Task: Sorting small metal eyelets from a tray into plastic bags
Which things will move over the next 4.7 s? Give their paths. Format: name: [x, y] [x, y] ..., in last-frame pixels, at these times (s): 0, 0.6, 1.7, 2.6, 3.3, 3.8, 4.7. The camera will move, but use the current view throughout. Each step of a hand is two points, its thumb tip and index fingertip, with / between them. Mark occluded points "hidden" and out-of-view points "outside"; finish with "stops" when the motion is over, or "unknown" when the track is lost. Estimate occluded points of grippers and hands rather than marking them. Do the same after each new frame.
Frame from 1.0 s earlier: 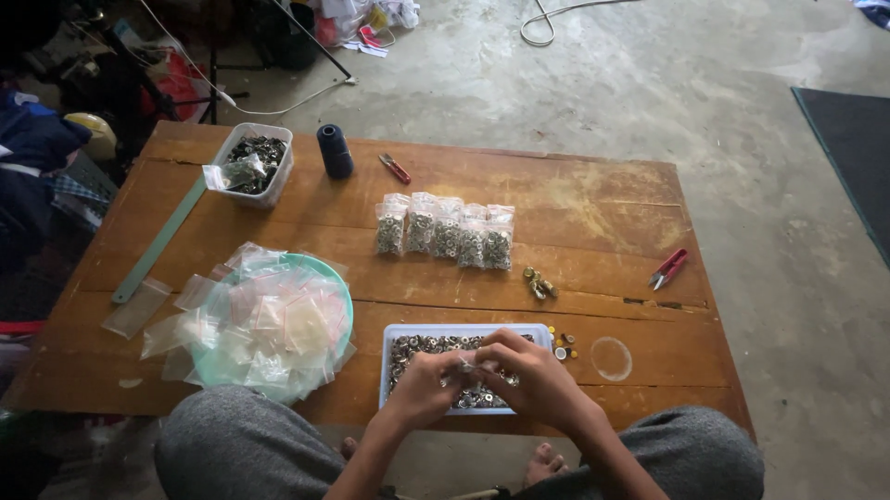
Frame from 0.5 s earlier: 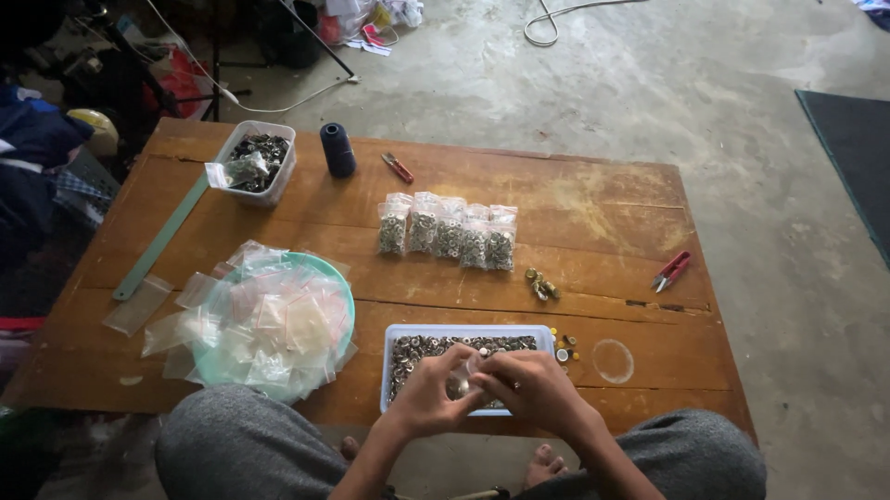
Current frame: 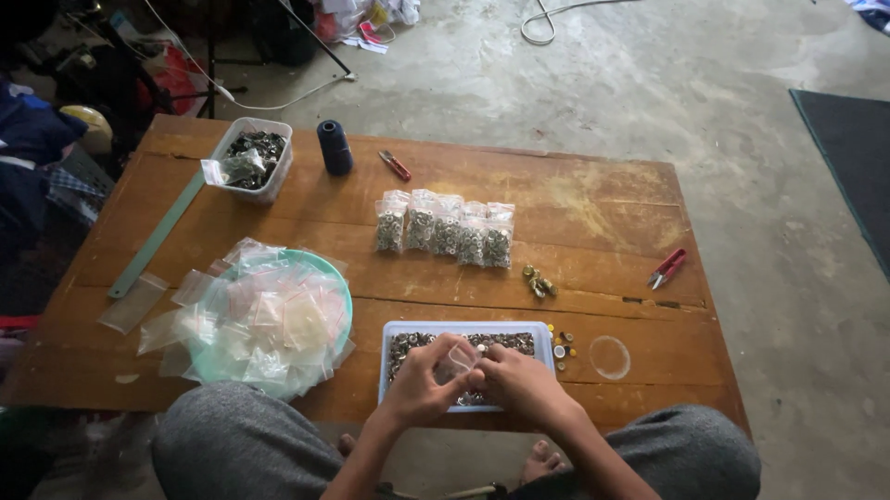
small clear plastic bag: [455, 364] [449, 354] [463, 355] [469, 365] [478, 363] [474, 354] [467, 354]
left hand: [483, 374]/[474, 360] [470, 355]/[471, 341] [479, 351]/[477, 335] [491, 376]/[480, 351] [495, 391]/[490, 355] [491, 380]/[485, 351] [482, 362]/[484, 332]
right hand: [474, 384]/[475, 367] [484, 366]/[486, 364] [485, 376]/[480, 366] [479, 362]/[478, 359] [493, 356]/[500, 352] [504, 343]/[502, 314] [486, 380]/[490, 367]

